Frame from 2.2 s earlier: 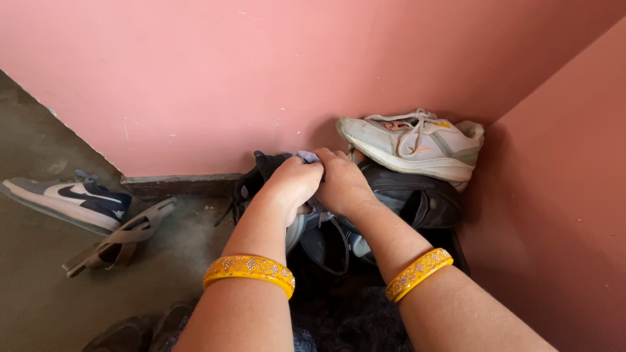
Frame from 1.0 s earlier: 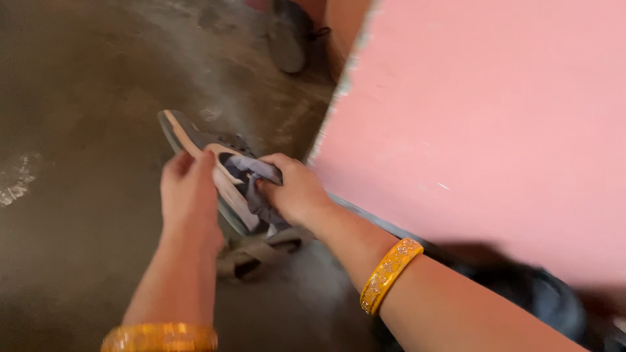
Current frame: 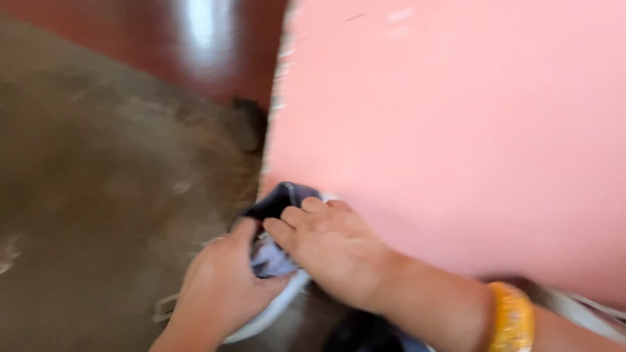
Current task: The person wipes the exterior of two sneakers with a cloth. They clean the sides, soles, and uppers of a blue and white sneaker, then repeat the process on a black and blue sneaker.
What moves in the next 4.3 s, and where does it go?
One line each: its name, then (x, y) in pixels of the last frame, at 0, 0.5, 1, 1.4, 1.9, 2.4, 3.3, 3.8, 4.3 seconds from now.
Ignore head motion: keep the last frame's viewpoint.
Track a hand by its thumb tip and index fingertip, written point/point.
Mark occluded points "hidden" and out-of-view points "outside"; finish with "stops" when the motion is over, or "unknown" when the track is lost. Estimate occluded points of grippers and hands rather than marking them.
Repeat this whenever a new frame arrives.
lavender cloth: (273, 258) (349, 80) (305, 166) (443, 159) (457, 155) (442, 149) (416, 140) (378, 144) (431, 136)
blue and white sneaker: (274, 244) (279, 136) (334, 205) (361, 204) (392, 193) (389, 185) (465, 182) (595, 195) (526, 178)
left hand: (288, 274)/(260, 225) (323, 167)/(302, 154) (298, 174)/(315, 164) (364, 165)/(383, 161) (399, 154)/(419, 158) (396, 144)/(422, 143) (396, 136)/(412, 130) (429, 158)/(439, 145) (425, 194)/(415, 175)
right hand: (301, 251)/(273, 223) (347, 104)/(383, 30) (339, 194)/(318, 158) (450, 176)/(446, 144) (471, 171)/(466, 147) (458, 181)/(448, 160) (435, 186)/(433, 159) (443, 197)/(440, 163) (452, 183)/(458, 153)

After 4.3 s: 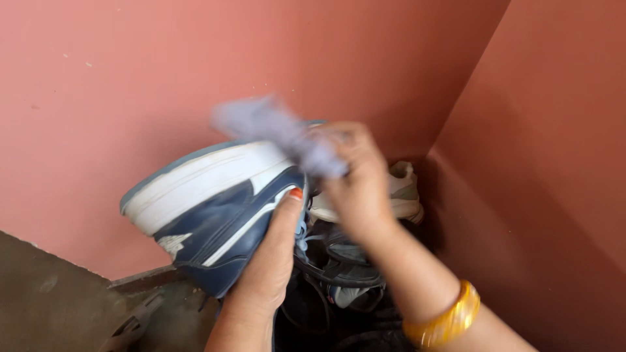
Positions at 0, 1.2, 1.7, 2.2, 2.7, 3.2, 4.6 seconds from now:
lavender cloth: (279, 132) (261, 162) (276, 142) (295, 131) (303, 150) (286, 161) (312, 109)
blue and white sneaker: (230, 205) (235, 220) (235, 203) (241, 187) (217, 199) (336, 228) (272, 201)
left hand: (294, 193)/(287, 174) (309, 201)/(306, 192) (218, 185)/(264, 153) (158, 202)/(202, 162) (215, 156)/(263, 160) (263, 169)/(310, 191) (217, 201)/(254, 191)
right hand: (322, 168)/(310, 138) (295, 222)/(279, 207) (308, 192)/(291, 157) (321, 170)/(287, 129) (283, 211)/(280, 169) (293, 202)/(278, 174) (316, 148)/(298, 121)

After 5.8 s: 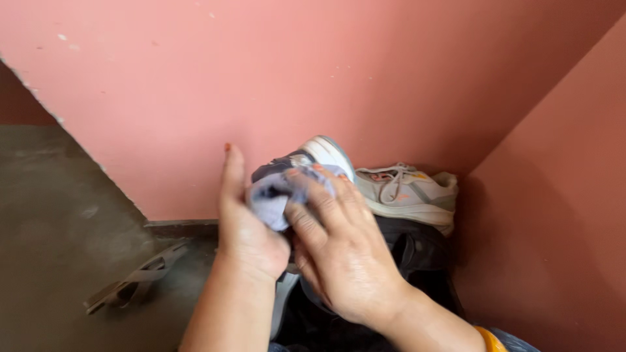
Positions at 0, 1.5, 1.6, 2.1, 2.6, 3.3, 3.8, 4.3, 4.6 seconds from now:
lavender cloth: (279, 196) (461, 150) (451, 155) (358, 178) (373, 163) (340, 161) (322, 136) (340, 142) (318, 145)
blue and white sneaker: (308, 171) (345, 138) (362, 151) (370, 232) (348, 199) (346, 122) (312, 158) (305, 188) (306, 194)
left hand: (235, 143)/(304, 149) (259, 140)/(288, 121) (285, 147)/(319, 133) (398, 280)/(374, 267) (356, 286)/(358, 285) (290, 163)/(334, 143) (359, 172)/(368, 157) (375, 201)/(373, 187) (370, 197)/(371, 178)
right hand: (286, 228)/(275, 181) (445, 138)/(450, 130) (448, 161)/(446, 152) (386, 188)/(377, 159) (364, 214)/(378, 171) (362, 198)/(371, 151) (350, 171)/(355, 149) (373, 162)/(372, 142) (364, 175)/(365, 156)

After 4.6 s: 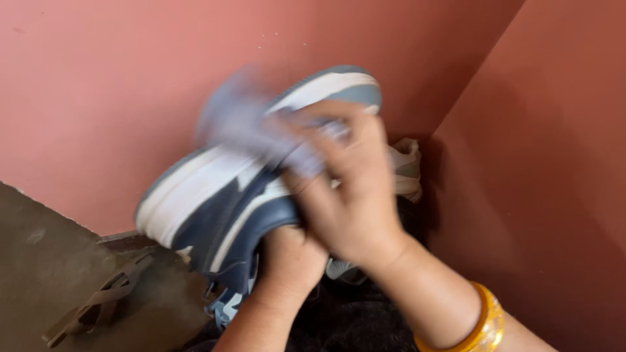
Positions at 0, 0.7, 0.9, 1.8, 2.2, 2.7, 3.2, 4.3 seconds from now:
lavender cloth: (254, 127) (390, 73) (281, 144) (275, 103) (328, 86) (381, 97) (339, 100) (316, 145)
blue and white sneaker: (249, 186) (252, 170) (263, 157) (264, 179) (256, 192) (258, 165) (254, 137) (304, 220)
left hand: (321, 179)/(322, 157) (311, 180)/(314, 168) (255, 165)/(268, 154) (314, 185)/(315, 162) (334, 190)/(334, 175) (279, 167)/(287, 157) (287, 149)/(303, 138) (254, 130)/(308, 150)
right hand: (313, 154)/(309, 133) (372, 90)/(371, 77) (338, 173)/(308, 140) (335, 150)/(328, 127) (354, 145)/(335, 117) (373, 125)/(369, 98) (319, 138)/(314, 109) (304, 200)/(312, 161)

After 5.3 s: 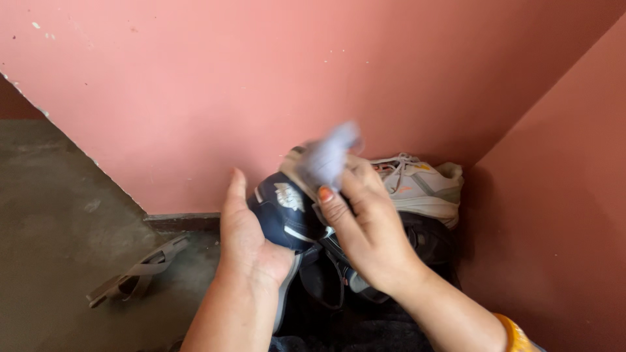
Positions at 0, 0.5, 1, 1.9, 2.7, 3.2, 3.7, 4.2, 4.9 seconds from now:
lavender cloth: (329, 158) (333, 155) (401, 112) (370, 110) (339, 92) (383, 85) (344, 95) (349, 85) (307, 109)
blue and white sneaker: (291, 200) (289, 195) (306, 226) (336, 202) (282, 144) (319, 90) (286, 135) (316, 141) (316, 160)
left hand: (251, 170)/(293, 169) (210, 170)/(253, 156) (240, 217)/(284, 196) (322, 166)/(343, 159) (221, 141)/(255, 123) (287, 82)/(326, 65) (359, 203)/(339, 136) (281, 120)/(321, 108) (264, 136)/(312, 118)
right hand: (338, 190)/(331, 168) (350, 187)/(344, 168) (411, 126)/(399, 118) (345, 142)/(345, 112) (301, 226)/(349, 125) (337, 166)/(381, 96) (345, 166)/(356, 95) (361, 114)/(371, 63) (351, 162)/(345, 122)

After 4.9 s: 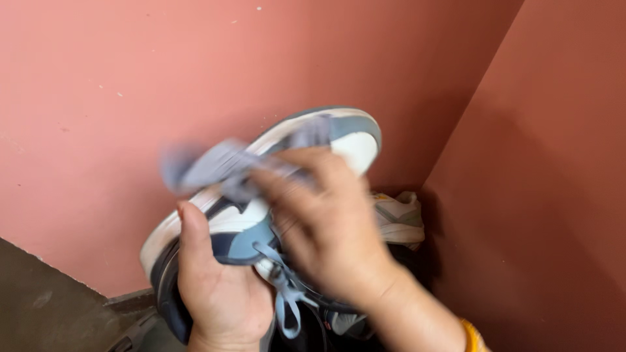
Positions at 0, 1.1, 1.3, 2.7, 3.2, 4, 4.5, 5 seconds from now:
lavender cloth: (233, 168) (380, 164) (225, 213) (349, 130) (330, 144) (363, 126) (361, 127) (389, 113)
blue and white sneaker: (254, 215) (239, 202) (234, 208) (236, 231) (239, 231) (249, 218) (232, 216) (274, 227)
left hand: (189, 207)/(246, 172) (164, 219)/(227, 165) (208, 211)/(238, 188) (315, 243)/(313, 252) (318, 228)/(320, 233) (319, 241)/(318, 248) (310, 236)/(308, 236) (342, 252)/(341, 265)
right hand: (290, 210)/(273, 175) (323, 167)/(340, 124) (292, 255)/(264, 218) (360, 156)/(349, 134) (348, 163)/(340, 137) (383, 140)/(366, 112) (376, 138)/(357, 117) (394, 131)/(377, 107)

